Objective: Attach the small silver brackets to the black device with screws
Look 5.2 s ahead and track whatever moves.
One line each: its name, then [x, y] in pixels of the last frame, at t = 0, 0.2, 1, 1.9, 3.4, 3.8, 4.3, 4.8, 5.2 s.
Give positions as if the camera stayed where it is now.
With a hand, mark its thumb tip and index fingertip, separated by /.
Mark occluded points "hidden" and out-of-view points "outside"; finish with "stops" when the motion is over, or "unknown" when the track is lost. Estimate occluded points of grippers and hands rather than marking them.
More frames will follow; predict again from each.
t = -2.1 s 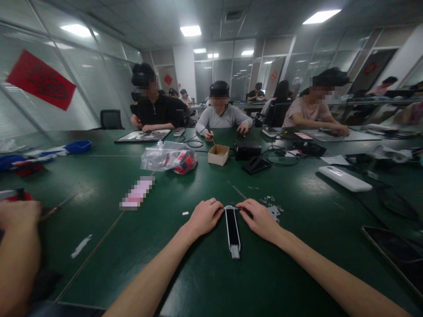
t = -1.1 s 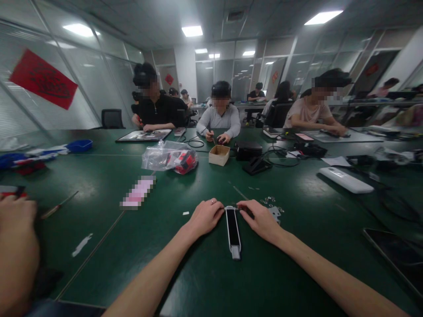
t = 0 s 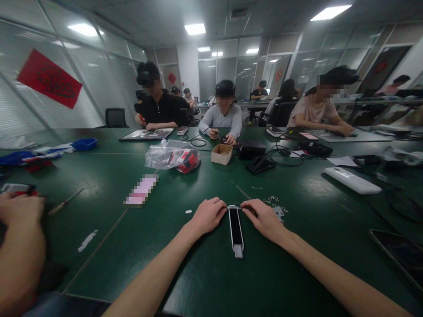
right hand: [244, 210]/[240, 208] [244, 210]/[240, 208] [244, 210]/[240, 209] [241, 210]/[237, 209] [246, 209]/[241, 201] [287, 204]/[283, 204] [288, 211]/[286, 213] [284, 209]/[286, 211] [284, 208]/[283, 208]

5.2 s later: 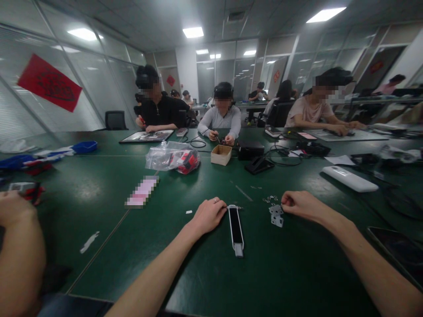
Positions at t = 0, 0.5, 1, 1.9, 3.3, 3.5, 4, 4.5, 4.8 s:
small metal screw: [282, 205] [259, 201] [240, 210] [226, 207] hidden hidden hidden hidden hidden
left hand: [226, 209]/[227, 210] [226, 210]/[227, 205] [237, 215]/[239, 213] [224, 209]/[225, 208] [226, 208]/[228, 207] [226, 207]/[228, 207] [226, 208]/[228, 206] stops
right hand: [283, 207]/[282, 207] [261, 202]/[259, 202] [243, 213]/[242, 213] [247, 208]/[243, 207] [244, 208]/[239, 208] [253, 201]/[248, 199] [279, 196]/[274, 195] [278, 196]/[275, 198] [276, 198]/[275, 199]

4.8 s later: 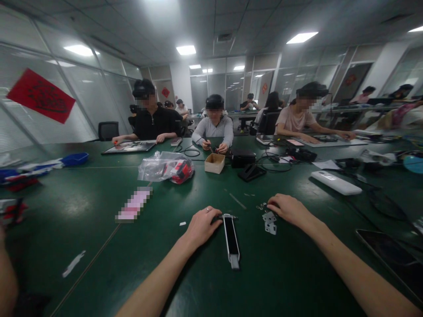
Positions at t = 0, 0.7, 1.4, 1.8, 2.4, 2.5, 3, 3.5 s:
small metal screw: [266, 205] [269, 205] [245, 209] [233, 220] [216, 212] [216, 212] [218, 217] [218, 217]
left hand: [220, 222]/[222, 216] [221, 223]/[222, 216] [220, 222]/[222, 210] [231, 227]/[232, 223] [215, 214]/[217, 212] [214, 215]/[215, 213] [217, 220]/[218, 218] [217, 220]/[218, 219]
right hand: [269, 205]/[269, 206] [271, 205]/[272, 207] [248, 212]/[245, 211] [234, 223]/[234, 224] [240, 216]/[237, 216] [240, 216]/[237, 215] [238, 218]/[235, 218] [238, 218]/[234, 218]

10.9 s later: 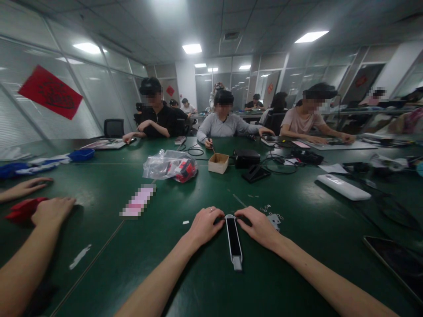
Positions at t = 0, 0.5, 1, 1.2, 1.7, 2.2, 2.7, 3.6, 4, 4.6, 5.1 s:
small metal screw: hidden hidden hidden hidden hidden hidden [276, 212] [245, 210] [240, 214] stops
right hand: [239, 220]/[234, 217] [239, 220]/[234, 217] [239, 220]/[234, 217] [239, 220]/[234, 217] [241, 219]/[236, 216] [283, 205]/[280, 207] [281, 214]/[277, 216] [249, 213]/[243, 212] [245, 217]/[240, 216] stops

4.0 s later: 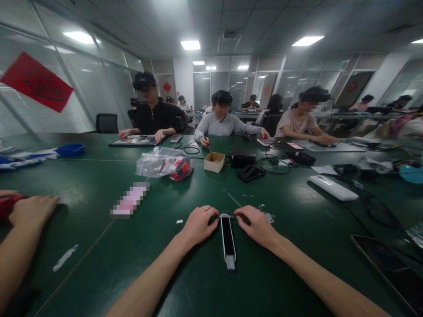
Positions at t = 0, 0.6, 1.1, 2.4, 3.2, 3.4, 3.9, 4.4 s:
right hand: [240, 217]/[234, 215] [239, 217]/[234, 215] [239, 216]/[234, 215] [234, 224]/[229, 223] [238, 218]/[235, 218] stops

